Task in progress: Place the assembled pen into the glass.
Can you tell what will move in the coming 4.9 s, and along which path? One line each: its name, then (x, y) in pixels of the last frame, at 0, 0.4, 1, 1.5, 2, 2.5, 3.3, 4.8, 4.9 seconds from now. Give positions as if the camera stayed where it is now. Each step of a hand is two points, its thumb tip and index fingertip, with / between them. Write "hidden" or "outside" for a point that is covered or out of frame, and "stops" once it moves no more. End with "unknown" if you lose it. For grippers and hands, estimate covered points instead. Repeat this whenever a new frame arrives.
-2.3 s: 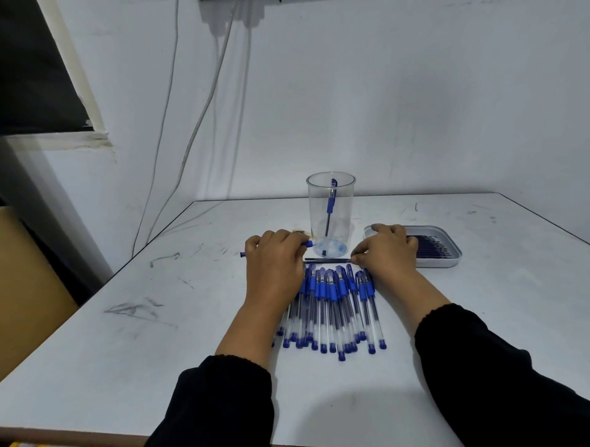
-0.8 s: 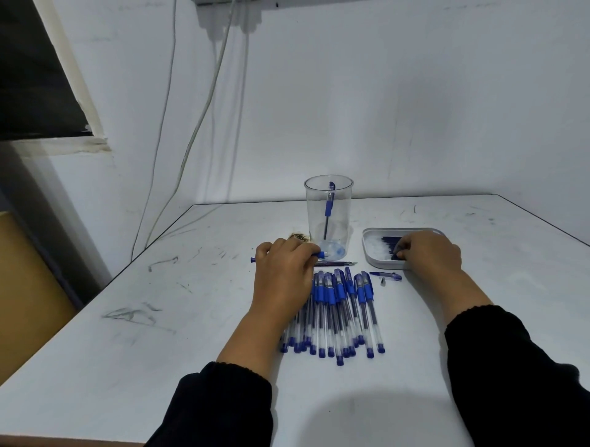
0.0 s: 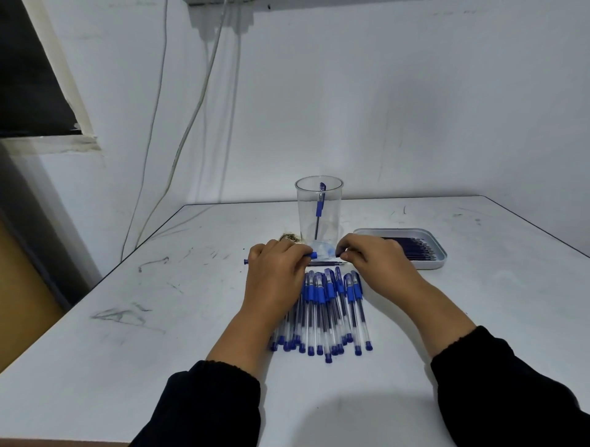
blue ink refill: (355, 251) (356, 249) (355, 250) (355, 250) (354, 250) (350, 252) (333, 254) hidden hidden
small silver pen tip: (373, 282) (373, 282) (373, 282) (373, 282) (373, 282) (373, 282) (373, 282) (332, 261) (332, 261)

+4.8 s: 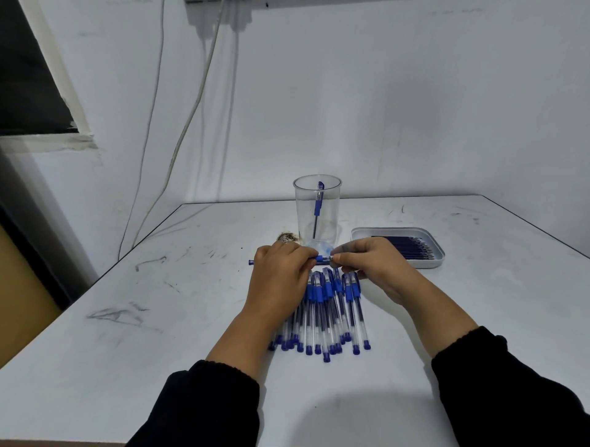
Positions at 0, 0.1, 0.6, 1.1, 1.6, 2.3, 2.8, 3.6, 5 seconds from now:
blue gel pen: (289, 261) (289, 261) (292, 260) (293, 260) (294, 260) (292, 260) (291, 259) (293, 262) (317, 239)
pen cap with blue clip: hidden hidden hidden hidden hidden (373, 272) (347, 252) (332, 257) (354, 225)
left hand: (312, 260)/(316, 253) (312, 260)/(316, 253) (315, 259)/(317, 252) (319, 260)/(320, 252) (319, 261)/(321, 253) (312, 260)/(314, 252) (312, 261)/(315, 252) (317, 255)/(314, 255) (304, 246)/(300, 233)
right hand: (334, 257)/(330, 254) (332, 253)/(329, 256) (337, 250)/(331, 259) (333, 242)/(331, 273) (336, 252)/(336, 271) (376, 278)/(374, 275) (352, 253)/(346, 252) (339, 264)/(332, 253) (351, 234)/(354, 218)

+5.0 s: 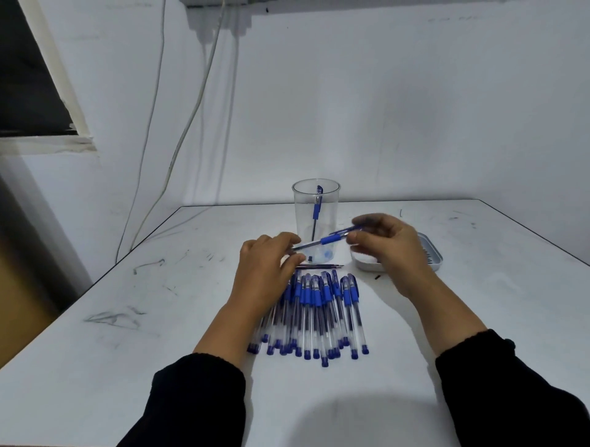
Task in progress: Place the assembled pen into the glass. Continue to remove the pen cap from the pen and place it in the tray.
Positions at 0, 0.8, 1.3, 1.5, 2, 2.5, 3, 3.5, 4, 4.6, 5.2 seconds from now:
blue gel pen: (315, 243) (315, 225) stops
blue gel pen: (358, 314) (358, 314) (358, 314) (358, 314) (359, 313) (357, 289) (314, 280) (298, 277) (292, 277) (280, 270) (296, 268)
pen cap with blue clip: (352, 229) (321, 198) (327, 201) stops
pen cap with blue clip: (352, 281) (352, 281) (352, 281) (352, 281) (354, 280) (362, 255) (351, 261) (342, 275) (346, 275) (366, 281) hidden
left hand: (302, 250)/(299, 237) (323, 207)/(298, 194) (310, 241)/(291, 219) (325, 266)/(322, 244) (339, 298)/(336, 269) (337, 272)/(340, 269) (333, 275)/(328, 256) (333, 271)/(330, 268) (341, 274)/(340, 270) (312, 261)/(317, 255) (321, 272)/(324, 263)
right hand: (350, 238)/(352, 223) (325, 181)/(320, 187) (348, 215)/(342, 219) (349, 267)/(350, 262) (345, 283)/(350, 273) (356, 261)/(351, 251) (343, 266)/(342, 260) (341, 278)/(335, 268) (344, 280)/(341, 272) (367, 274)/(369, 275) (335, 259)/(333, 276)

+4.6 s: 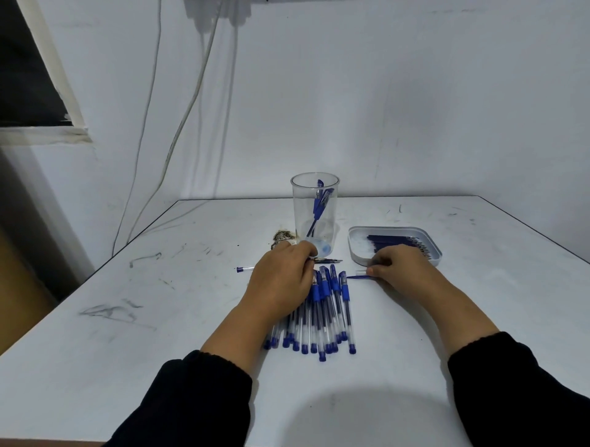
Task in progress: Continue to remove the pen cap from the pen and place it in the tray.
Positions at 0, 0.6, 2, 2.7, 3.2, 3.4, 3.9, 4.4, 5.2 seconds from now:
blue gel pen: (278, 264) (295, 262) (294, 263) (292, 263) (289, 263) (289, 263) (290, 263) (274, 256) (261, 249)
blue ink refill: hidden hidden hidden (326, 261) (324, 261) (324, 261) (326, 262) (335, 252) (314, 258)
small silver pen tip: hidden (335, 263) (335, 263) (345, 262) (365, 279) stops
left hand: (311, 255)/(316, 249) (320, 266)/(323, 257) (319, 263)/(321, 258) (317, 263)/(319, 258) (313, 262)/(315, 257) (313, 262)/(316, 258) (315, 264)/(318, 258) (300, 257)/(304, 251) (286, 253)/(291, 244)
right hand: (366, 269)/(368, 270) (334, 254)/(332, 270) (335, 253)/(329, 268) (345, 265)/(342, 259) (371, 279)/(354, 283) (369, 280)/(352, 280) (345, 258)/(340, 252) (363, 252)/(356, 252) (336, 251)/(334, 249)

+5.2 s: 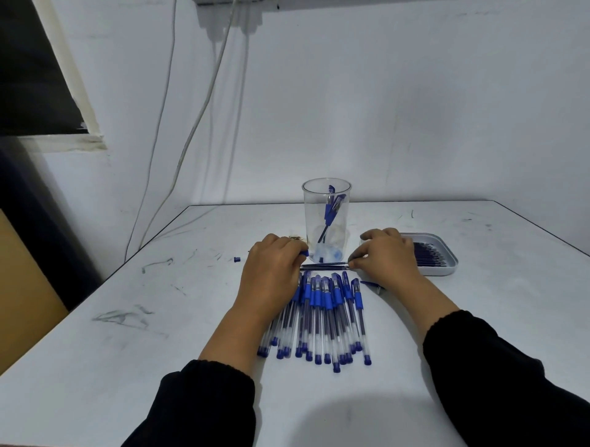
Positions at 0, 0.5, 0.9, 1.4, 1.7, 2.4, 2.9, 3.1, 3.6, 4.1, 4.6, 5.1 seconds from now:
blue gel pen: (273, 256) (273, 257) (280, 259) (282, 261) (283, 261) (288, 264) (292, 264) (290, 265) (289, 265) (294, 265) (290, 264) (298, 267)
blue ink refill: hidden hidden hidden (409, 253) (410, 253) (367, 254) (368, 256) (367, 255) (367, 256) (340, 261) (345, 255) (340, 264)
left hand: (298, 259)/(303, 251) (299, 260)/(304, 252) (305, 263)/(311, 257) (308, 265)/(314, 258) (310, 265)/(315, 257) (312, 262)/(315, 250) (315, 263)/(318, 253) (316, 262)/(318, 252) (315, 261)/(317, 252) (318, 265)/(322, 255) (315, 263)/(320, 251) (323, 266)/(327, 257)
right hand: (349, 257)/(346, 256) (346, 262)/(344, 257) (394, 245)/(390, 236) (403, 262)/(396, 261) (405, 255)/(396, 254) (361, 253)/(355, 256) (364, 255)/(357, 258) (365, 254)/(358, 257) (363, 256)/(359, 259) (343, 255)/(331, 254) (364, 249)/(360, 247) (344, 241)/(346, 268)

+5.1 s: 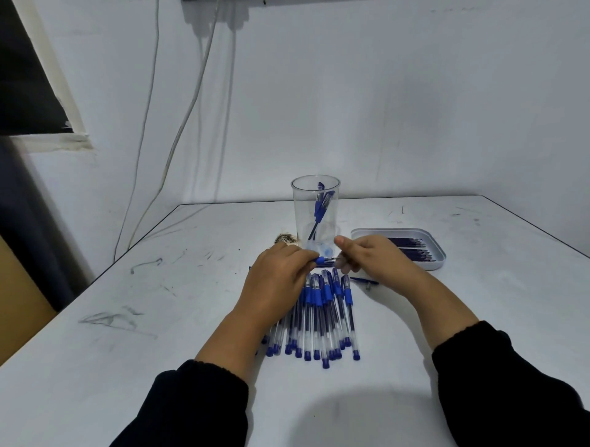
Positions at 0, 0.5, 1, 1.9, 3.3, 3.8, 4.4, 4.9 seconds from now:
small silver pen tip: (368, 287) (366, 286) (350, 257) (332, 258) stops
right hand: (333, 237)/(335, 265) (363, 291)/(363, 285) (349, 255)/(348, 252) (333, 237)/(328, 259) (330, 248)/(327, 266) (358, 246)/(359, 257) (334, 255)/(332, 260) (367, 280)/(368, 277)

